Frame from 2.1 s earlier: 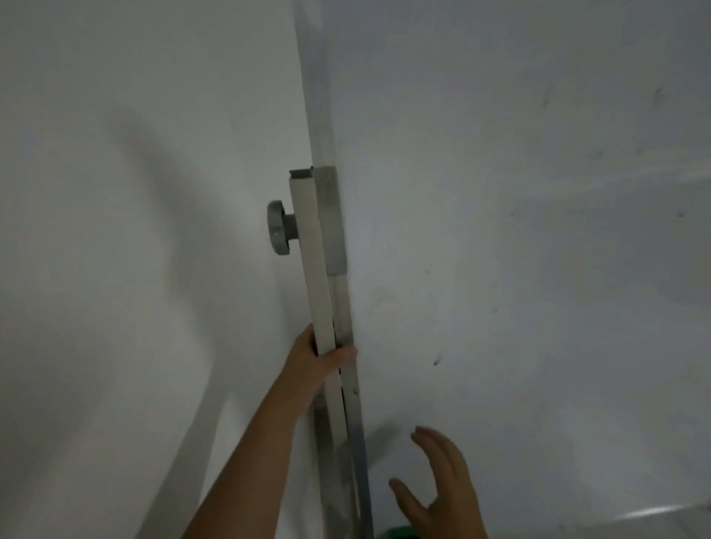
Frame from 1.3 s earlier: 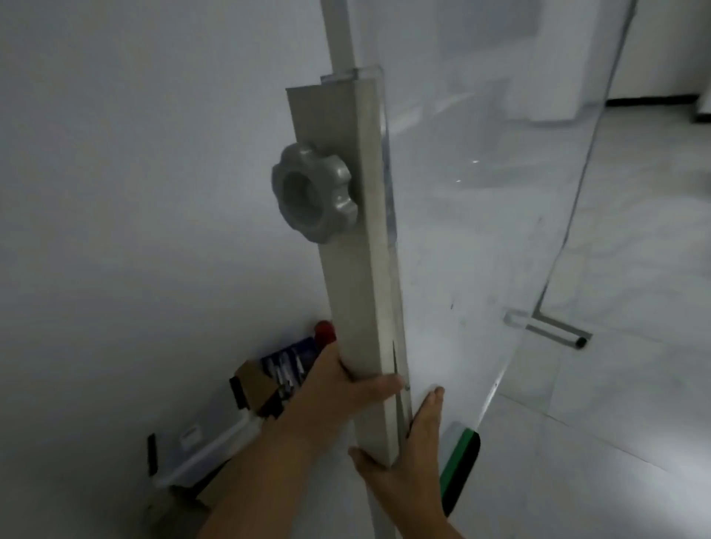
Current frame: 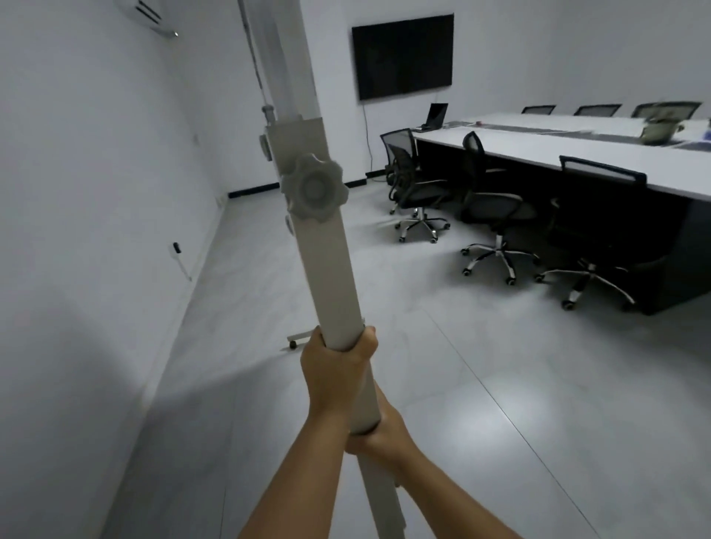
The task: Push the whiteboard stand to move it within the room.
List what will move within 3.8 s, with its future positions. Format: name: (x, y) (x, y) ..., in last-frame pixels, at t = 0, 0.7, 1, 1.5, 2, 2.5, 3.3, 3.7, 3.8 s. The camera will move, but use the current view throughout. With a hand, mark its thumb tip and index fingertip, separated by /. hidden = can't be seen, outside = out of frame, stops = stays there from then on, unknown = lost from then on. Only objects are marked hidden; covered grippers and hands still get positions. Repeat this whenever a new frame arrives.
whiteboard on wheeled stand: (324, 261) (324, 185) (319, 168) (303, 153) (306, 141) (301, 137) (302, 129) stops
left hand: (373, 323)/(359, 330) (348, 201)/(339, 204) (337, 178)/(331, 180) (321, 140)/(315, 140) (311, 132)/(305, 130) (305, 127)/(301, 125) (303, 120)/(299, 117) stops
right hand: (340, 438)/(341, 374) (333, 264)/(333, 243) (325, 231)/(325, 213) (316, 204)/(319, 193) (310, 184)/(310, 172) (304, 171)/(307, 164) (301, 155)/(305, 151) (300, 149)/(302, 144) (301, 149)/(304, 146)

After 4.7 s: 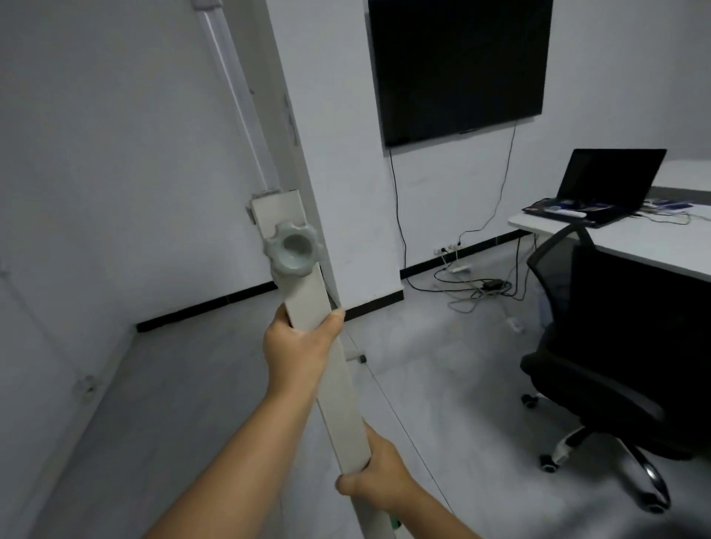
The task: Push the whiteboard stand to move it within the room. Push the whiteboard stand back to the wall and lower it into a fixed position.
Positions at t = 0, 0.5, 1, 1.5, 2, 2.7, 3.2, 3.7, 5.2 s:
whiteboard on wheeled stand: (308, 295) (336, 241) (382, 222) (427, 202) (394, 204) (420, 201) (472, 195) (424, 195) (224, 210)
left hand: (342, 305)/(325, 301) (366, 238)/(356, 234) (410, 212)/(403, 207) (458, 195)/(456, 189) (426, 195)/(422, 191) (454, 192)/(452, 188) (515, 182)/(515, 176) (457, 184)/(455, 179) (234, 210)/(226, 206)
right hand: (337, 486)/(339, 417) (365, 361)/(362, 328) (407, 322)/(396, 308) (455, 300)/(447, 280) (424, 285)/(412, 271) (454, 288)/(433, 279) (510, 288)/(481, 277) (458, 275)/(436, 264) (234, 273)/(246, 254)

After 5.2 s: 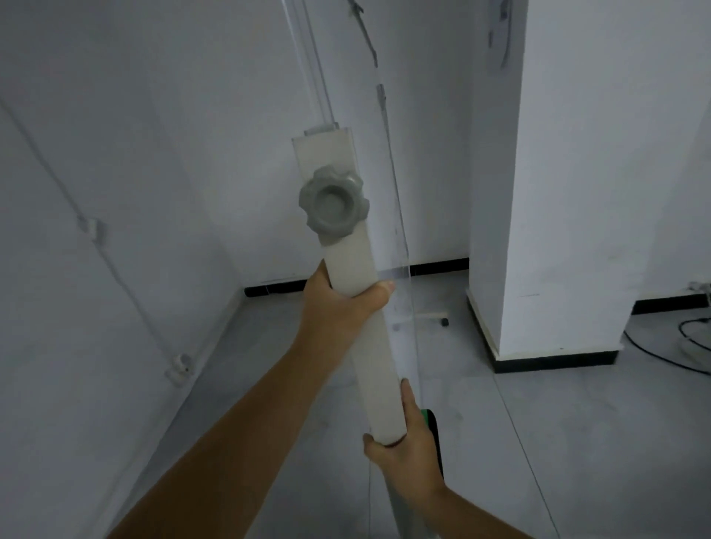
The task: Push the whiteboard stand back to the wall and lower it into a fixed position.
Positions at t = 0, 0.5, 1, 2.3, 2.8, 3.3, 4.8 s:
whiteboard on wheeled stand: (361, 256) (244, 227) (212, 200) (209, 183) (187, 184) (176, 179) (192, 206)
left hand: (395, 277)/(374, 268) (196, 260)/(210, 246) (161, 224)/(174, 217) (166, 189)/(174, 185) (141, 189)/(144, 183) (127, 185)/(131, 182) (160, 238)/(153, 232)
right hand: (364, 435)/(399, 372) (210, 371)/(271, 333) (177, 309)/(226, 286) (176, 246)/(212, 238) (157, 234)/(184, 232) (148, 229)/(170, 224) (177, 271)/(189, 268)

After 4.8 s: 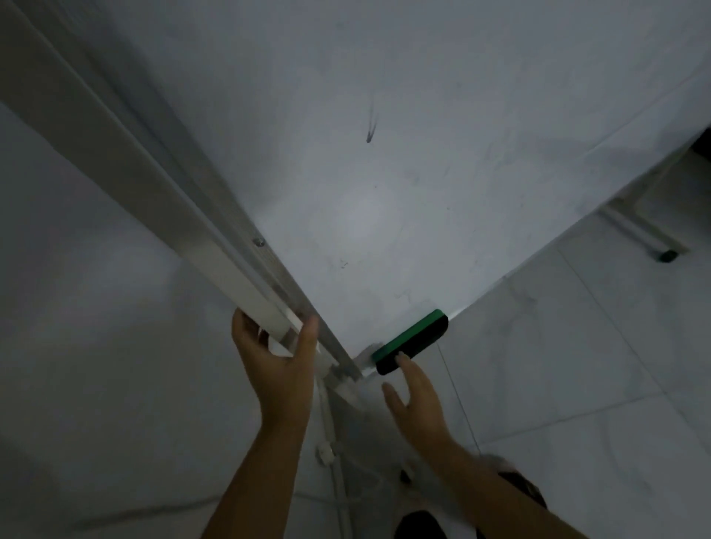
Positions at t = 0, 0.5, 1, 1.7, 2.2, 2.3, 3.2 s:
whiteboard on wheeled stand: (422, 144) (408, 198) (378, 224) (388, 119) (388, 119) outside outside
left hand: (316, 318)/(256, 293) (371, 341)/(304, 357) (348, 347)/(283, 360) (352, 325)/(254, 360) unknown
right hand: (382, 385)/(397, 354) (462, 294)/(466, 304) (435, 312)/(423, 322) (450, 308)/(455, 284) unknown

